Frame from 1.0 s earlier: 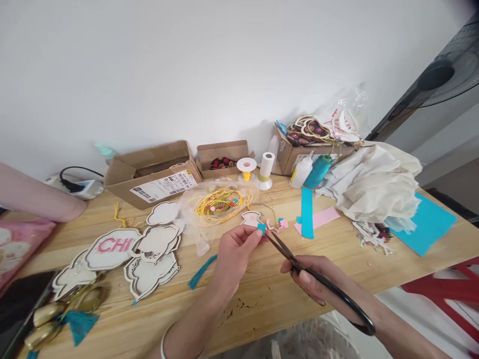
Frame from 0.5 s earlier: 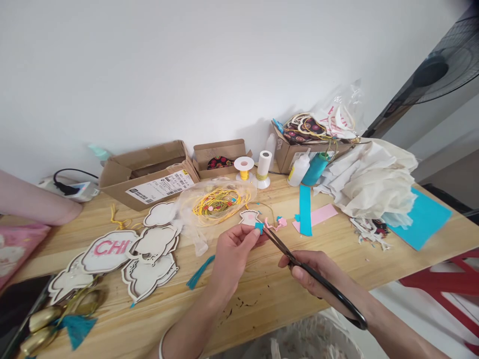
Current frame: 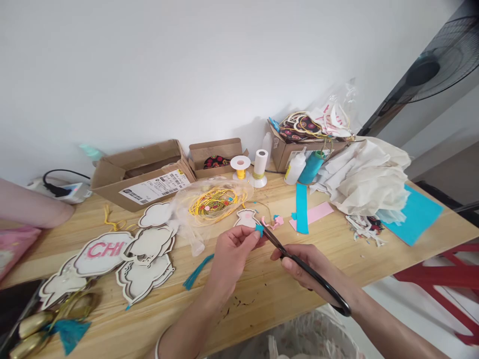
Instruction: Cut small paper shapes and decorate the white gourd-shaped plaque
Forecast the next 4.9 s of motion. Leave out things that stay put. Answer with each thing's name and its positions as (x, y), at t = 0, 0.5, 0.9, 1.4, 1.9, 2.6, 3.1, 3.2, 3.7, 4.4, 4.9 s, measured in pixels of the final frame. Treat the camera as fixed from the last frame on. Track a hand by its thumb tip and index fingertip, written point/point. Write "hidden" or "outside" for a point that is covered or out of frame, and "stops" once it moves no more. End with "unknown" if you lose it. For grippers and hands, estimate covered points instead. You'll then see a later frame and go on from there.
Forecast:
black scissors: (302, 265) (297, 261) (297, 261) (297, 261) (297, 261) (290, 264) (291, 265) (292, 265) (297, 265) (307, 266) (315, 267)
small turquoise paper piece: (259, 229) (263, 234) (264, 233) (264, 235) (264, 235) (263, 235) (263, 235) (263, 235) (266, 237) (269, 242) (271, 247)
left hand: (263, 231)/(264, 236) (268, 235)/(269, 240) (267, 235)/(268, 241) (267, 235)/(269, 242) (267, 236)/(269, 243) (266, 237)/(270, 243) (266, 236)/(270, 242) (266, 237)/(269, 244) (268, 239)/(269, 248) (272, 245)/(270, 253) (271, 250)/(271, 258)
right hand: (280, 257)/(286, 275) (274, 255)/(272, 264) (276, 254)/(278, 269) (277, 255)/(274, 265) (277, 255)/(277, 267) (275, 257)/(280, 271) (274, 256)/(278, 271) (273, 256)/(277, 269) (278, 260)/(285, 273) (285, 265)/(289, 275) (292, 271)/(293, 277)

